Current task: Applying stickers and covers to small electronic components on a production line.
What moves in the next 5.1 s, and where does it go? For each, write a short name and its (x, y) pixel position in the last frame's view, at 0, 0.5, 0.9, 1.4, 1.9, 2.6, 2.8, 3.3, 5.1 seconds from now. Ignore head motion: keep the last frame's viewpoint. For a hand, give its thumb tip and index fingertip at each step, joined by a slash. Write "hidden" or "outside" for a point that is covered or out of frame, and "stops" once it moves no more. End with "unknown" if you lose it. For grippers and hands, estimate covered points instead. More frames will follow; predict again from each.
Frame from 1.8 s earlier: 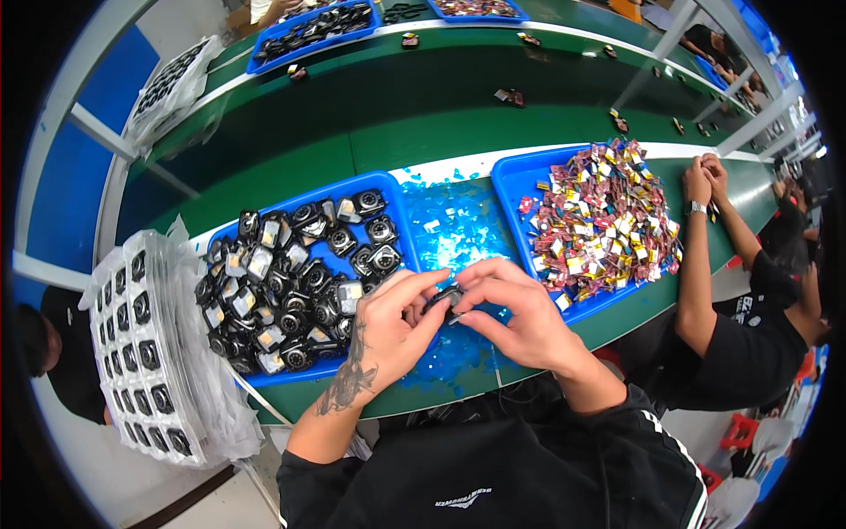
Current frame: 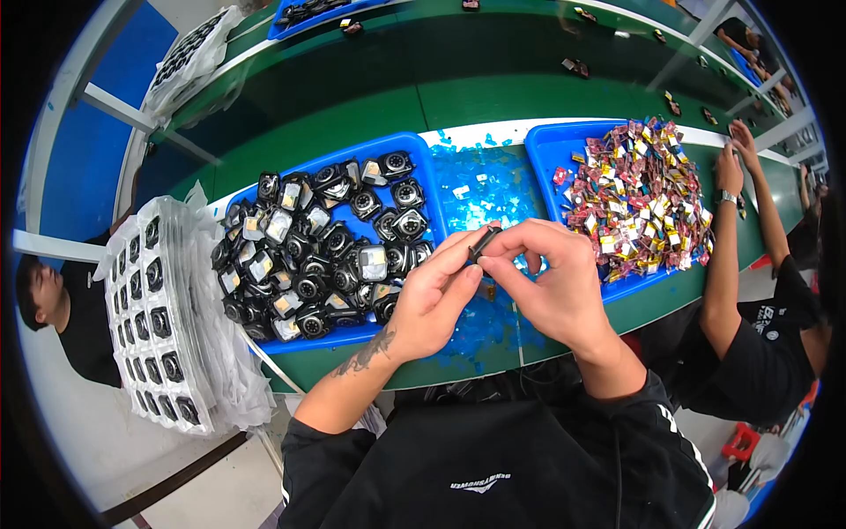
black watch housing with attached circuit board and battery: (484, 243) (485, 246) (465, 236) (465, 258) (473, 251) (473, 254) (454, 250) (472, 99) (505, 89)
left hand: (478, 272)/(492, 227) (469, 264)/(483, 228) (458, 250)/(456, 194) (477, 284)/(485, 262) (479, 275)/(479, 228) (483, 277)/(468, 224) (471, 268)/(456, 241) (356, 258)/(341, 221) (450, 236)/(449, 201)
right hand: (490, 262)/(496, 255) (480, 255)/(514, 237) (503, 267)/(502, 244) (512, 266)/(511, 263) (499, 265)/(518, 237) (497, 263)/(502, 218) (479, 262)/(481, 224) (473, 109)/(479, 85) (595, 231)/(583, 215)

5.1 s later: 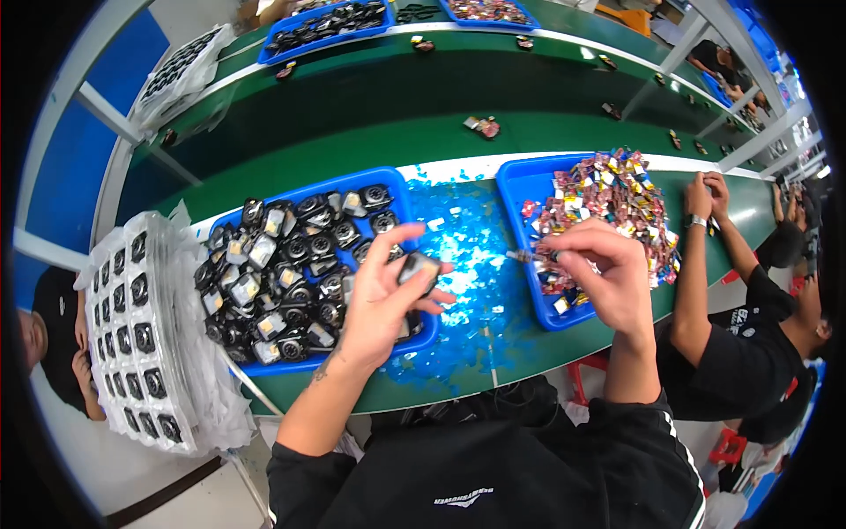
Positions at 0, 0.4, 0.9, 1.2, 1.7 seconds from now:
black watch housing: (418, 271) (437, 279) (419, 276) (433, 295) (442, 254)
small red circuit board with battery: (535, 255) (475, 286) (455, 264) (470, 280) (448, 271)
left hand: (428, 265)/(427, 232) (470, 307)/(467, 293) (454, 282)/(454, 277) (462, 294)/(467, 284) (435, 266)/(441, 234)
right hand: (563, 258)/(552, 244) (482, 291)/(486, 281) (492, 287)/(492, 278) (476, 287)/(468, 269) (456, 273)/(458, 261)

